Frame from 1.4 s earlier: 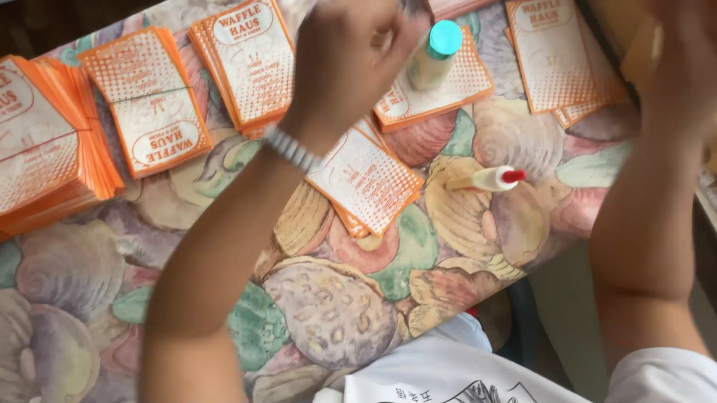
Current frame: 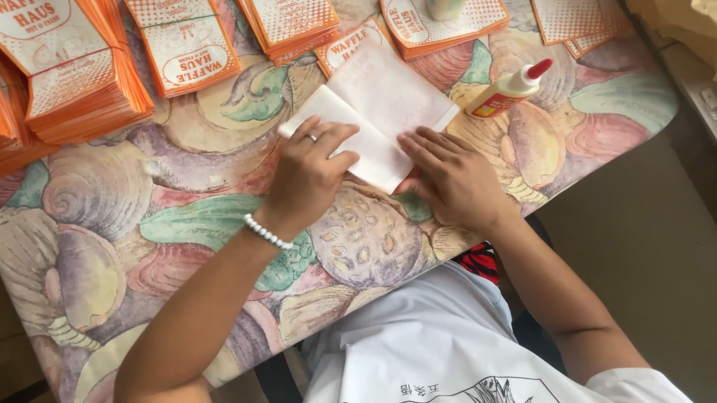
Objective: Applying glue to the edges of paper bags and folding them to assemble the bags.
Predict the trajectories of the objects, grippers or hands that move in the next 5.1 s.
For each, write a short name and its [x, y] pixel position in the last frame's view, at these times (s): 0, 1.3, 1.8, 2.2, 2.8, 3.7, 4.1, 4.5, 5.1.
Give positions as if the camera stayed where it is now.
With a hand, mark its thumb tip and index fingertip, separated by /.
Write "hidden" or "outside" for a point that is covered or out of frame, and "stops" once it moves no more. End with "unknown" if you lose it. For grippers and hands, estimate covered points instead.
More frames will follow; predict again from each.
white glue bottle with red tip: [504, 93] [674, 129] [497, 199] [523, 181] [532, 178] [532, 173] [536, 175] [575, 150] [621, 167]
orange and white Waffle Haus paper bag: [372, 118] [439, 134] [438, 139] [439, 141] [438, 143] [440, 141] [441, 141] [435, 141] [443, 128]
left hand: [360, 164]/[355, 156] [407, 195]/[434, 178] [420, 212]/[436, 185] [419, 211]/[436, 186] [419, 211]/[436, 185] [418, 212]/[434, 185] [419, 213]/[434, 186] [443, 201]/[465, 181] [444, 192]/[456, 168]
right hand: [394, 190]/[398, 143] [697, 125]/[666, 104] [459, 199]/[479, 187] [482, 179]/[515, 178] [489, 172]/[509, 181] [500, 161]/[522, 166] [511, 157]/[532, 161] [602, 130]/[559, 142] [595, 158]/[589, 159]

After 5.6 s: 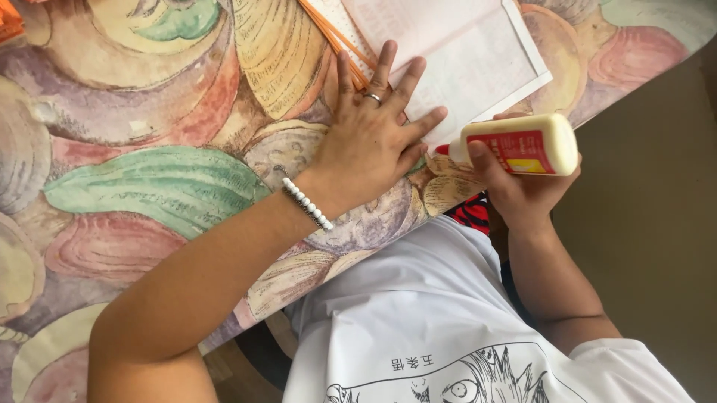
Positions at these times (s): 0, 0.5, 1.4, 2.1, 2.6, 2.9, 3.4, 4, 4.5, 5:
white glue bottle with red tip: [513, 147] [515, 132] [517, 126] [508, 123] [513, 122] [548, 109] [584, 96] [613, 78] [621, 77] [653, 67]
right hand: [478, 136]/[504, 124] [496, 124]/[520, 117] [496, 121]/[522, 117] [497, 117]/[523, 113] [501, 117]/[527, 111] [526, 101]/[554, 102] [557, 90]/[584, 98] [585, 69]/[610, 83] [596, 64]/[617, 83] [625, 58]/[652, 74]

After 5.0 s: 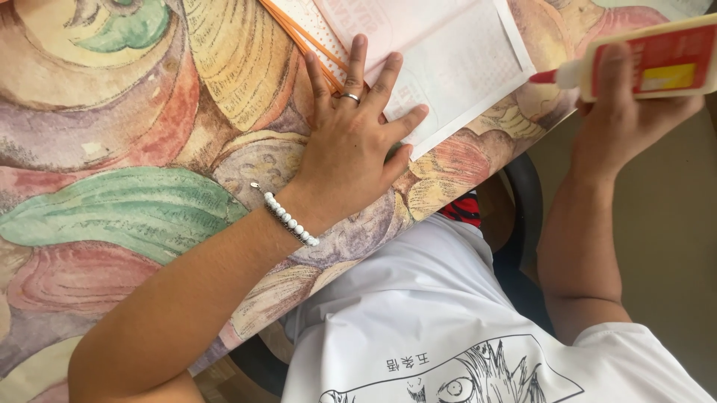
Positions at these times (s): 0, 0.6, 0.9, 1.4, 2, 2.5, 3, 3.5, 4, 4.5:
white glue bottle with red tip: [644, 62] [626, 9] [583, 11] [611, 9] stops
orange and white Waffle Haus paper bag: [426, 45] [415, 62] [416, 66] [420, 77] [483, 187] [465, 165] [468, 122] [453, 172] [449, 134] [435, 143]
left hand: [409, 147]/[426, 114] [408, 153]/[411, 134] [397, 156]/[400, 144] [394, 152]/[405, 151] [314, 70]/[335, 67] [415, 155]/[416, 156] [426, 160]/[417, 108] [404, 126]/[410, 111] [380, 113]/[382, 89] [389, 98]/[376, 75]
right hand: [613, 43]/[642, 59] outside/[624, 4] outside [470, 47]/outside [529, 130]/[490, 122] [632, 92]/outside [511, 103]/outside [492, 109]/outside [474, 148]/[483, 73] [469, 149]/[506, 26]

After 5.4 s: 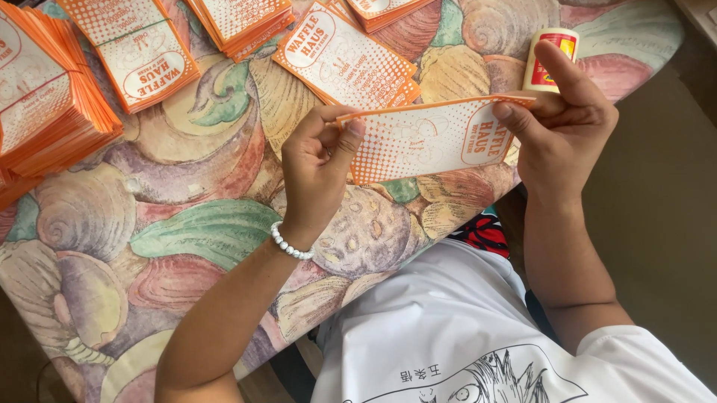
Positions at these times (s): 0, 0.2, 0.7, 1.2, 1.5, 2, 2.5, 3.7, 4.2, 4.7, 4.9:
orange and white Waffle Haus paper bag: [431, 139] [439, 147] [415, 194] [429, 184] [416, 188] [409, 186] [408, 186] [446, 204] hidden hidden hidden
left hand: [361, 125]/[361, 121] [364, 141]/[364, 139] [397, 244]/[389, 193] [370, 255]/[370, 207] [373, 248]/[372, 203] [371, 248]/[369, 201] [369, 247]/[371, 201] [382, 267]/[381, 225] [355, 238]/[353, 232] [360, 223]/[356, 180] [379, 190]/[377, 148]
right hand: [498, 106]/[547, 48] [494, 102]/[518, 72] [419, 157]/[416, 145] [444, 142]/[437, 139] [440, 141]/[433, 141] [419, 168]/[411, 170] [422, 161]/[415, 167] [453, 239]/[493, 191] unknown

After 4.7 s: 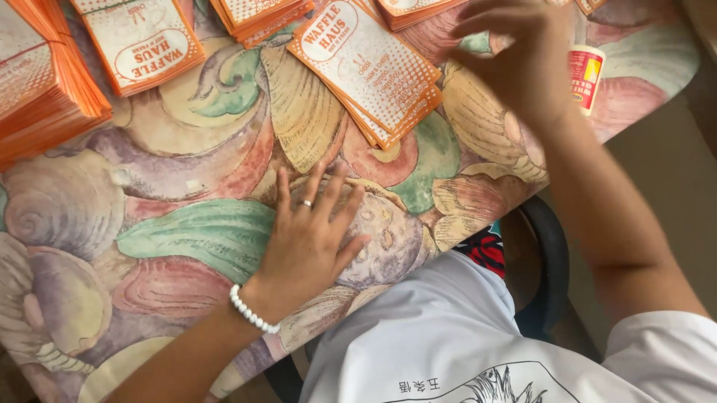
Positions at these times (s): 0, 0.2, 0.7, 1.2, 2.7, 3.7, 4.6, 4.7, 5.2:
white glue bottle with red tip: [581, 81] [581, 81] [581, 81] [581, 81] [617, 168] [493, 221] [523, 201] [510, 214] [521, 202]
orange and white Waffle Haus paper bag: [363, 63] [357, 68] [468, 41] [435, 116] [444, 140] [439, 141] stops
left hand: [372, 232]/[369, 184] [392, 198]/[392, 153] [372, 172]/[366, 172] [387, 203]/[391, 177] [404, 241]/[413, 219] stops
right hand: [447, 33]/outside [403, 94]/[420, 51] [494, 64]/[495, 77] [455, 160]/[454, 127] [590, 164]/[622, 133] [472, 200]/[496, 195] [499, 181]/[530, 186] [491, 189]/[510, 188] [507, 178]/[521, 178]

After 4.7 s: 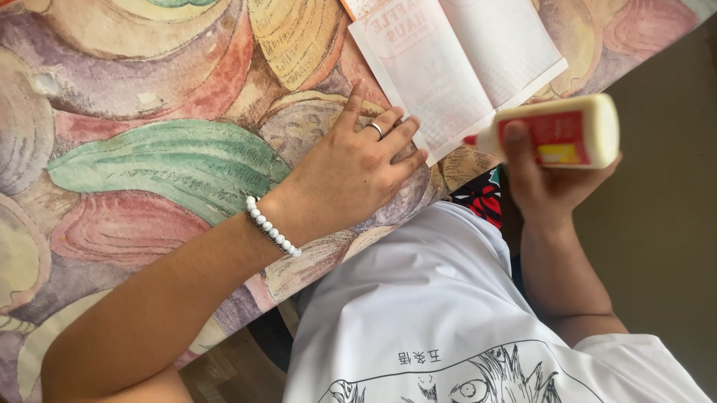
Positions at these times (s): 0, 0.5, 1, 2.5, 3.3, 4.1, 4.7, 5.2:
white glue bottle with red tip: [550, 133] [564, 118] [564, 117] [591, 122] [588, 98] [642, 87] [538, 122] [522, 130]
orange and white Waffle Haus paper bag: [459, 56] [459, 55] [460, 56] [446, 55] [449, 54] [455, 36] stops
left hand: [405, 180]/[422, 153] [405, 182]/[422, 153] [403, 178]/[423, 152] [414, 179]/[433, 160] [411, 169]/[435, 158] [459, 105]/[461, 94] [433, 134]/[426, 121] [423, 136]/[426, 124]
right hand: [513, 117]/[533, 118] [533, 104]/[546, 105] [531, 103]/[551, 103] [562, 121]/[598, 107] [547, 96]/[566, 88] [607, 92]/[611, 77] [487, 123]/[514, 110] [478, 124]/[508, 114]

